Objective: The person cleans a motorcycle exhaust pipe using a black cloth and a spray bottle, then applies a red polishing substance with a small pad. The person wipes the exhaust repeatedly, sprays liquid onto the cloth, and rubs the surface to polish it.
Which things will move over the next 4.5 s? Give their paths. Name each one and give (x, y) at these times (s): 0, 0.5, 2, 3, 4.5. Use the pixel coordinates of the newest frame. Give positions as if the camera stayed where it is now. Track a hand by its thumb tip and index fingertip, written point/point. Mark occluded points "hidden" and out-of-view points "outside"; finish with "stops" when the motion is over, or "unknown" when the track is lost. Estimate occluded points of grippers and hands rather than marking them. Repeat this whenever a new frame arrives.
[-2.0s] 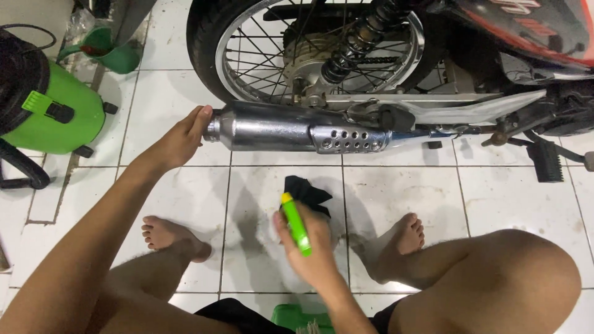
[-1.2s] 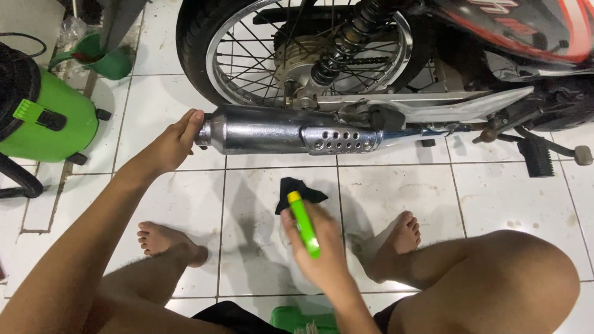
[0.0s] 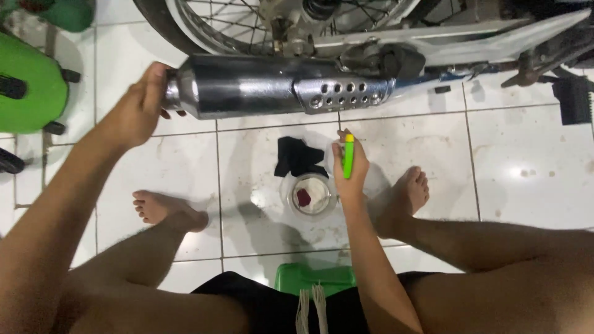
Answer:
spray bottle with green and yellow trigger: (343, 160) (347, 155) (355, 156) stops
small red polishing pad: (303, 197) (303, 197) (301, 194) (310, 143) (302, 95)
right hand: (337, 145)/(339, 140) (343, 146)/(347, 140) (295, 202)/(307, 187) (298, 151)/(312, 138) (294, 104)/(303, 79)

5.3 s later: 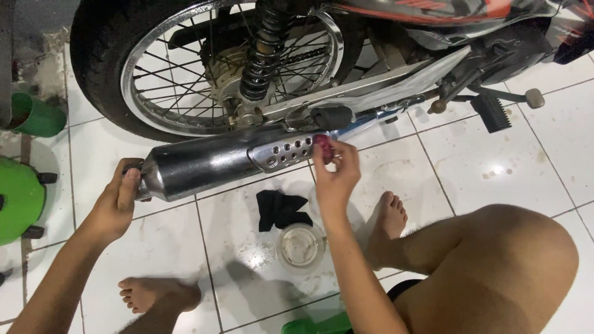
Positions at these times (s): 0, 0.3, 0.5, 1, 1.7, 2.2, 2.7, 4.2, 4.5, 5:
small red polishing pad: (322, 146) (324, 149) (315, 149) (325, 146) (272, 167) (269, 170) (262, 158) (299, 168) (295, 165) (321, 158)
right hand: (317, 149)/(327, 142) (319, 151)/(327, 142) (308, 151)/(317, 144) (319, 149)/(327, 145) (266, 173)/(277, 160) (262, 173)/(273, 164) (256, 162)/(261, 145) (288, 169)/(301, 167) (286, 166)/(298, 162) (313, 160)/(323, 159)

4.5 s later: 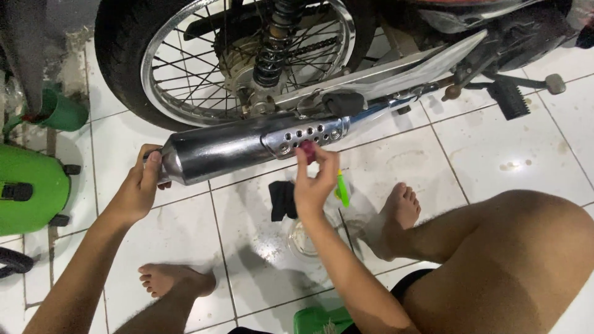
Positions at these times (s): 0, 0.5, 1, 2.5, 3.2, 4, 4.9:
small red polishing pad: (307, 150) (333, 144) (336, 139) (274, 118) (233, 133) (208, 145) (195, 149)
right hand: (298, 151)/(311, 148) (325, 146)/(335, 145) (328, 141)/(339, 137) (278, 120)/(273, 109) (233, 132)/(225, 125) (209, 147)/(206, 138) (192, 152)/(189, 139)

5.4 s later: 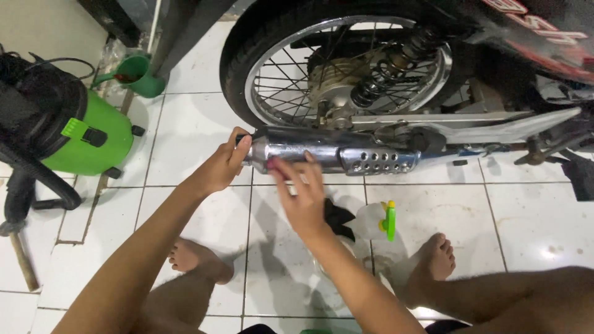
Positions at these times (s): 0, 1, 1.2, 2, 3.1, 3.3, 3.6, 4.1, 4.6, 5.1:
small red polishing pad: (275, 165) (328, 167) (332, 164) (314, 166) (282, 177) (275, 178) (257, 164) (252, 162) (249, 161) (304, 174)
right hand: (271, 170)/(275, 160) (319, 166)/(331, 162) (323, 160)/(335, 157) (306, 167)/(315, 162) (273, 175)/(282, 176) (266, 177)/(276, 178) (256, 168)/(259, 164) (244, 155)/(245, 150) (248, 163)/(248, 160) (297, 171)/(308, 168)

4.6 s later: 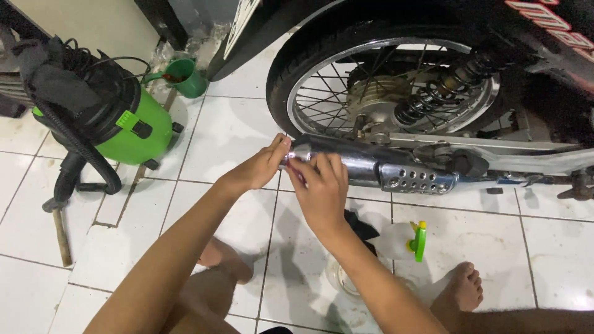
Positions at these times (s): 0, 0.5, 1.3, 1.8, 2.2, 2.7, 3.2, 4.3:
small red polishing pad: (293, 165) (342, 183) (327, 190) (371, 188) (370, 190) (372, 186) (366, 184) (308, 187)
right hand: (291, 167)/(292, 164) (335, 179)/(347, 178) (319, 189)/(331, 188) (363, 189)/(376, 187) (362, 191)/(375, 190) (365, 187)/(377, 191) (359, 184)/(371, 184) (301, 187)/(315, 188)

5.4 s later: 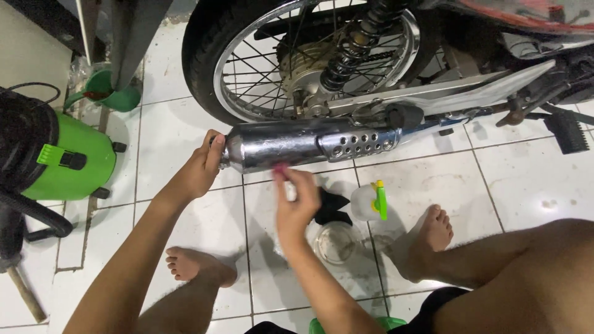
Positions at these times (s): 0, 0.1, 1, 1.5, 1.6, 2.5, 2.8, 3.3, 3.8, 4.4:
small red polishing pad: (280, 171) (262, 176) (282, 153) (296, 142) (291, 147) (285, 143) (265, 159) (221, 168) (228, 175) (257, 174)
right hand: (274, 172)/(281, 170) (256, 177)/(266, 172) (276, 156)/(283, 151) (287, 143)/(293, 143) (284, 148)/(296, 146) (282, 145)/(285, 144) (264, 163)/(265, 158) (221, 168)/(220, 163) (227, 177)/(228, 172) (261, 178)/(261, 176)

